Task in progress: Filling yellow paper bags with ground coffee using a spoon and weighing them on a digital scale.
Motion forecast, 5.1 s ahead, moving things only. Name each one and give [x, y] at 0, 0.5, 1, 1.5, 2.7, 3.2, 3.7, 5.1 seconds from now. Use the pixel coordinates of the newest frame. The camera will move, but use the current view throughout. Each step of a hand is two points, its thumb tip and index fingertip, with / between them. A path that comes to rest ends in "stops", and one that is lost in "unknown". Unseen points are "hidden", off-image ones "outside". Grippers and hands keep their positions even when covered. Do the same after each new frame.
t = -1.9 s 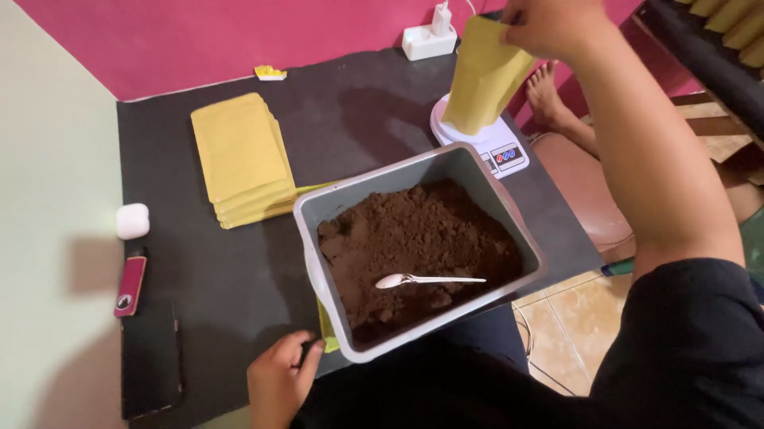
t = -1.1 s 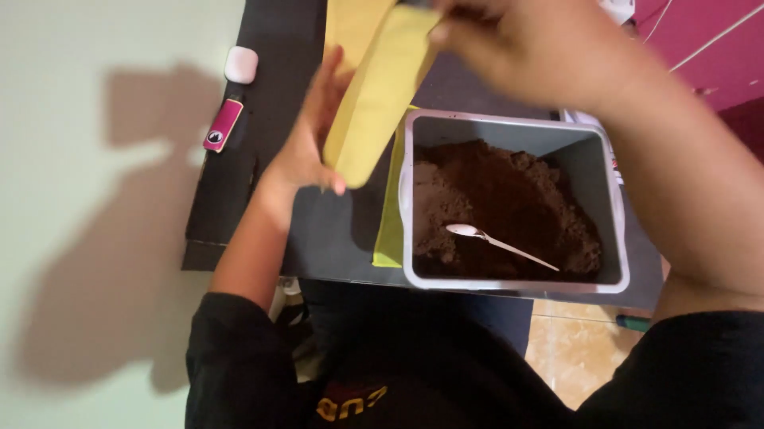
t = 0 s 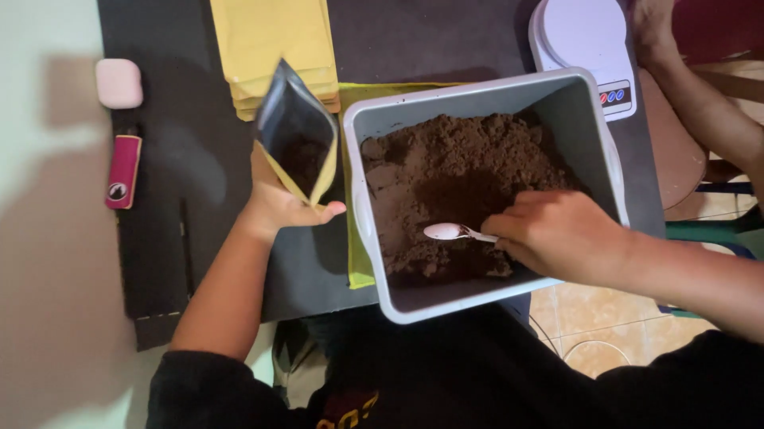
yellow paper pouch with foil lining: [298, 141] [309, 143] [303, 137] [302, 138] [318, 133] [319, 130] [316, 126] [289, 138]
white plastic spoon: [475, 235] [498, 193] [562, 162] [506, 149] [530, 149] [459, 160] [420, 163] [406, 135]
left hand: [331, 206]/[286, 126] [347, 195]/[331, 141] [346, 196]/[327, 114] [321, 183]/[331, 120] [349, 193]/[302, 111] [348, 195]/[298, 104] [346, 193]/[296, 103] [355, 197]/[343, 116]
right hand: [500, 244]/[491, 231] [543, 197]/[512, 185] [612, 121]/[607, 133] [528, 121]/[562, 114] [581, 115]/[587, 129] [472, 137]/[484, 145] [425, 155]/[444, 158] [442, 120]/[451, 135]

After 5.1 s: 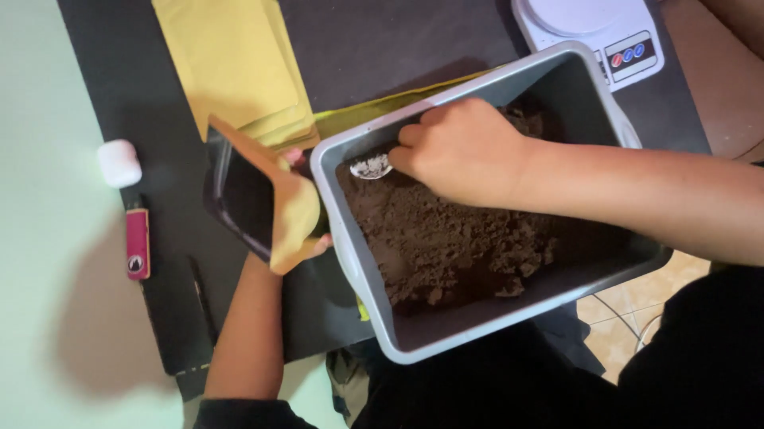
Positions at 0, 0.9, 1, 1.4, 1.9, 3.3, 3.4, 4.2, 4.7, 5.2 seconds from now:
yellow paper pouch with foil lining: [263, 197] [266, 181] [268, 186] [270, 184] [280, 178] [289, 249] [289, 251] [288, 241] [287, 229] [287, 225]
white plastic spoon: [382, 164] [386, 232] [383, 233] [385, 191] [354, 185] [370, 177] [368, 204] [377, 199] [384, 178] [365, 181]
left hand: [343, 238]/[313, 161] [342, 241]/[289, 165] [341, 241]/[287, 168] [337, 243]/[283, 173] [329, 237]/[275, 179] [286, 233]/[233, 193] [287, 236]/[232, 197] [284, 221]/[219, 192] [287, 212]/[215, 192] [301, 208]/[219, 182]
right hand: [410, 148]/[425, 160] [416, 213]/[417, 223] [415, 217]/[418, 228] [418, 179]/[423, 184] [379, 167]/[393, 176] [388, 169]/[411, 180] [388, 184]/[405, 195] [395, 184]/[415, 191] [405, 157]/[432, 165] [381, 170]/[398, 176]

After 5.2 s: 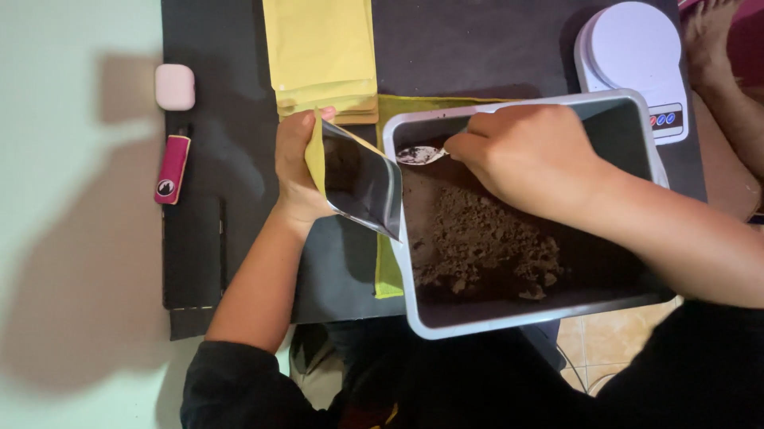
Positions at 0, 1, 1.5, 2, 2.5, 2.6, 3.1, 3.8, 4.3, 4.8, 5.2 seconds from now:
yellow paper pouch with foil lining: [353, 174] [362, 166] [362, 172] [355, 166] [355, 171] [355, 170] [352, 166] [332, 170] [326, 126] [349, 163] [330, 170]
white plastic spoon: [434, 154] [434, 204] [432, 159] [429, 153] [479, 137] [485, 141] [459, 149] [432, 158] stops
left hand: [367, 163]/[309, 113] [374, 165]/[321, 117] [374, 170]/[316, 120] [376, 170]/[315, 118] [368, 170]/[314, 124] [369, 174]/[313, 122] [369, 174]/[310, 122] [379, 186]/[329, 128] [367, 182]/[333, 135] [395, 208]/[372, 139] [388, 179]/[382, 125]
right hand: [455, 147]/[465, 157] [466, 188]/[459, 195] [461, 149]/[471, 162] [451, 136]/[471, 151] [537, 133]/[540, 154] [533, 145]/[536, 156] [509, 146]/[515, 154] [452, 148]/[467, 162] [453, 158]/[463, 157] [448, 165]/[461, 154] [450, 159]/[467, 164]

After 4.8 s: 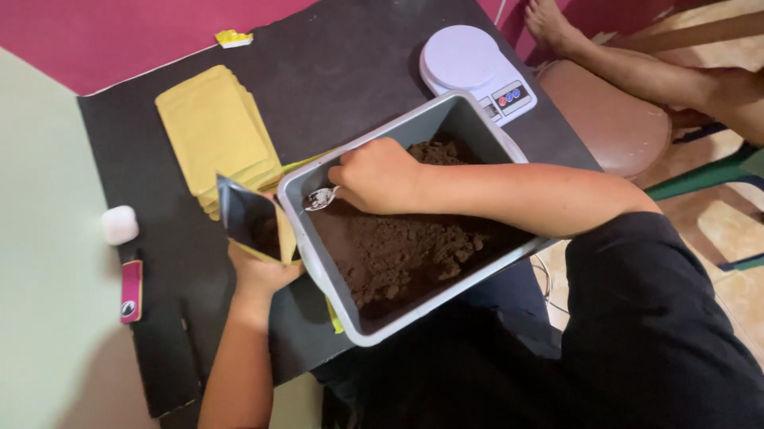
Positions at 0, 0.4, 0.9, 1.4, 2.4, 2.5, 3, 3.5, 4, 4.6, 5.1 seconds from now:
yellow paper pouch with foil lining: [257, 222] [250, 234] [254, 244] [272, 214] [270, 207] [267, 204] [248, 208] [254, 208] [257, 203] [259, 213] [256, 213]
white plastic spoon: [328, 195] [321, 193] [328, 174] [321, 180] [358, 198] [364, 193] [347, 184] [338, 190] [330, 195] [340, 187] [330, 186]
left hand: [314, 243]/[267, 196] [303, 223]/[283, 184] [257, 201]/[269, 183] [301, 242]/[227, 199] [300, 233]/[224, 198] [295, 233]/[222, 197] [279, 223]/[209, 200] [274, 220]/[222, 206] [284, 219]/[207, 196] stops
right hand: [341, 193]/[347, 180] [334, 187]/[349, 186] [348, 165]/[357, 172] [342, 164]/[335, 174] [365, 182]/[373, 187] [372, 177]/[375, 182] [356, 157]/[385, 160] [347, 163]/[363, 167] [333, 176]/[354, 177] [350, 177]/[364, 174] [339, 179]/[351, 178]

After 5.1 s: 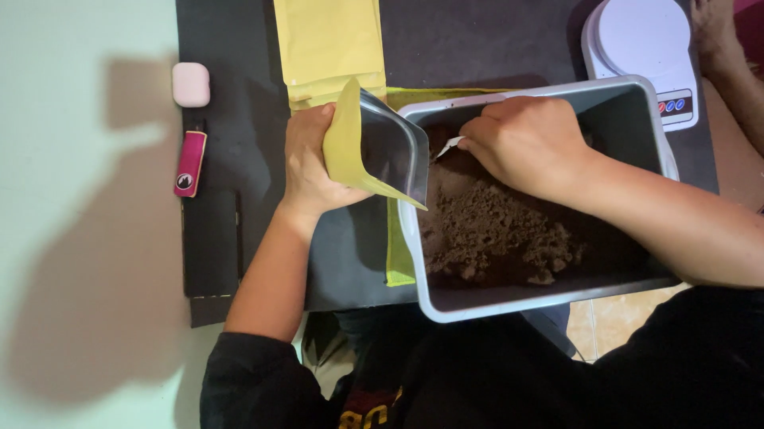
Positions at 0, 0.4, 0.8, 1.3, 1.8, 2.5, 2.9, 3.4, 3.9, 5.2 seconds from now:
yellow paper pouch with foil lining: [370, 145] [368, 143] [369, 140] [375, 156] [391, 174] [387, 178] [382, 170] [394, 209] [389, 185] [378, 211]
white plastic spoon: [452, 143] [455, 143] [462, 145] [512, 160] [586, 143] [489, 145] [414, 147] [442, 204] [481, 135] [594, 153]
left hand: [393, 156]/[336, 111] [392, 164]/[335, 106] [380, 198]/[335, 110] [372, 207]/[346, 122] [368, 216]/[361, 140] [367, 226]/[363, 134] [380, 222]/[350, 118] [406, 234]/[375, 155] [375, 160]/[373, 161] [395, 227]/[343, 151]
right hand: [467, 139]/[479, 143] [469, 141]/[478, 143] [473, 144]/[478, 141] [519, 166]/[516, 157] [599, 160]/[588, 134] [498, 153]/[493, 142] [483, 134]/[471, 153] [527, 216]/[505, 200] [525, 139]/[513, 125] unknown

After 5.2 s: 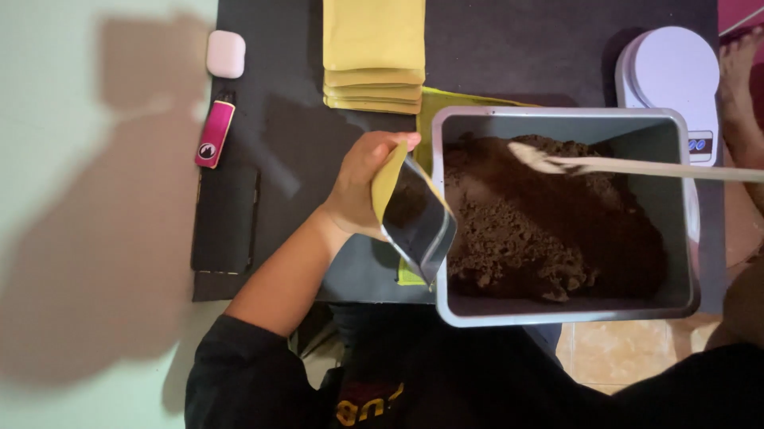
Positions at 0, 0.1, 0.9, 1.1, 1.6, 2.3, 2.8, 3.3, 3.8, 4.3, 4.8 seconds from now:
yellow paper pouch with foil lining: [412, 209] [415, 190] [395, 150] [394, 159] [390, 158] [400, 164] [402, 161] [405, 181] [418, 228] [410, 168] [394, 157]
white plastic spoon: [618, 181] [625, 183] [420, 124] [381, 139] [388, 122] [403, 144] [414, 156] [422, 212] [420, 197] [442, 170] [569, 189]
left hand: [422, 228]/[390, 144] [428, 232]/[401, 129] [388, 205]/[377, 101] [346, 170]/[395, 120] [347, 167]/[388, 104] [344, 167]/[393, 114] [348, 162]/[394, 116] [362, 188]/[387, 139] [377, 226]/[395, 166] [366, 185]/[424, 140] [368, 137]/[383, 122]

